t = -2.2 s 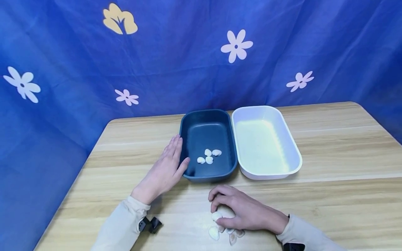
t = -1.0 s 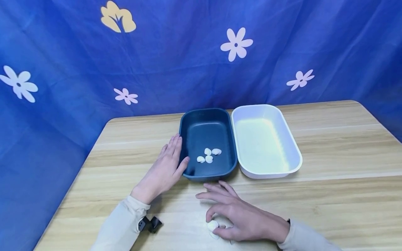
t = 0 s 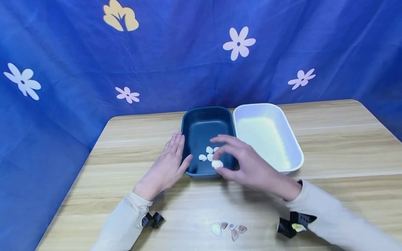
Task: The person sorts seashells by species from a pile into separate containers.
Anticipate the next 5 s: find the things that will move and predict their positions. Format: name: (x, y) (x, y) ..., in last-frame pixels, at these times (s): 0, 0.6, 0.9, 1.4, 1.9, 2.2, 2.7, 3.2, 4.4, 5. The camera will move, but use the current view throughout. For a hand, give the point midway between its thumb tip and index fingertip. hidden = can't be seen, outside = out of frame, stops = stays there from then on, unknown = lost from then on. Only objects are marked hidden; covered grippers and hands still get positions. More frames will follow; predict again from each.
white ribbed seashell: (217, 165) (217, 125) (214, 130) (224, 148) stops
smooth white seashell: (216, 229) (216, 229) (216, 229) (216, 229) (216, 229) (216, 229) (216, 229) (216, 231) (212, 231) (209, 193)
right hand: (204, 166) (205, 127) (204, 130) (205, 132) (205, 155) (204, 177) (202, 232) (204, 237) (203, 232) (199, 195)

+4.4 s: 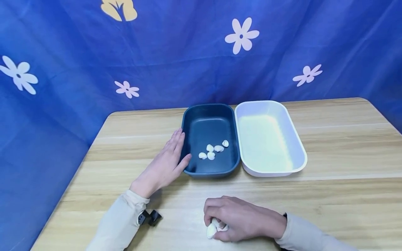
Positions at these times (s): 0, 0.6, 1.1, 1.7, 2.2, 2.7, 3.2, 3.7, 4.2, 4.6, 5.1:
smooth white seashell: (211, 231) (208, 191) (215, 156) (216, 150) (224, 163) stops
small brown seashell: (241, 231) (241, 231) (241, 231) (241, 231) (241, 231) (241, 231) (241, 230) (246, 218) (248, 220) stops
right hand: (200, 233) (197, 193) (204, 158) (204, 152) (213, 146) (225, 184) (228, 233) (231, 223) (236, 221) stops

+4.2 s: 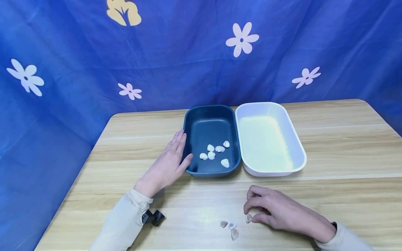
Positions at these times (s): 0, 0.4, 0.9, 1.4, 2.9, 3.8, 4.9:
small brown seashell: (249, 218) (249, 219) (249, 219) (249, 216) (250, 217) (256, 193) (262, 149)
right hand: (237, 220) (238, 221) (238, 222) (239, 218) (238, 218) (244, 195) (253, 149)

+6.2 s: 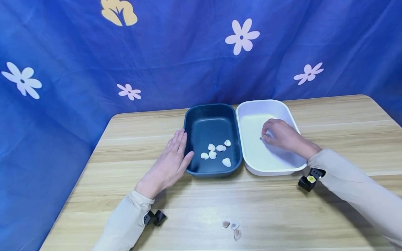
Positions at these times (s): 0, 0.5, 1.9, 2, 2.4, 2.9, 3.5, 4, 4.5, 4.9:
tan oval seashell: (237, 234) (237, 234) (238, 237) (238, 236) (247, 226) (258, 213) (254, 214) (255, 215) (255, 211) (253, 210)
right hand: (254, 137) (260, 133) (226, 239) (226, 238) (232, 219) (246, 209) (243, 218) (242, 219) (242, 215) (242, 214)

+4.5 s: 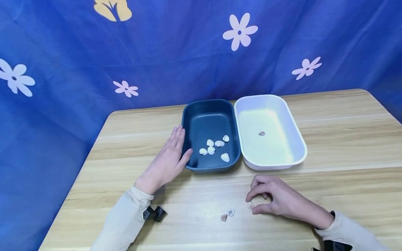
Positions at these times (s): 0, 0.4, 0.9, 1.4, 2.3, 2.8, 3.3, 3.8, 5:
tan oval seashell: (252, 206) (250, 205) (250, 206) (249, 205) (265, 150) (263, 140) stops
right hand: (239, 210) (239, 209) (240, 210) (238, 209) (254, 152) (252, 140) (252, 140) (250, 140) (229, 188)

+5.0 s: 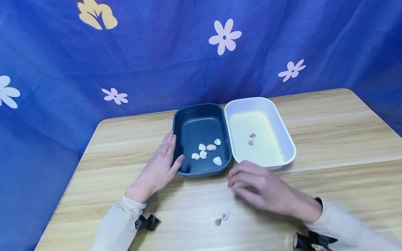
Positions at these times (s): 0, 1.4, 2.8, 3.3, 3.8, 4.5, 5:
small gray-white seashell: (225, 216) (225, 215) (228, 211) (237, 185) (246, 153) (248, 147) (244, 148)
right hand: (220, 190) (212, 218) (215, 214) (225, 186) (235, 155) (237, 149) (234, 150)

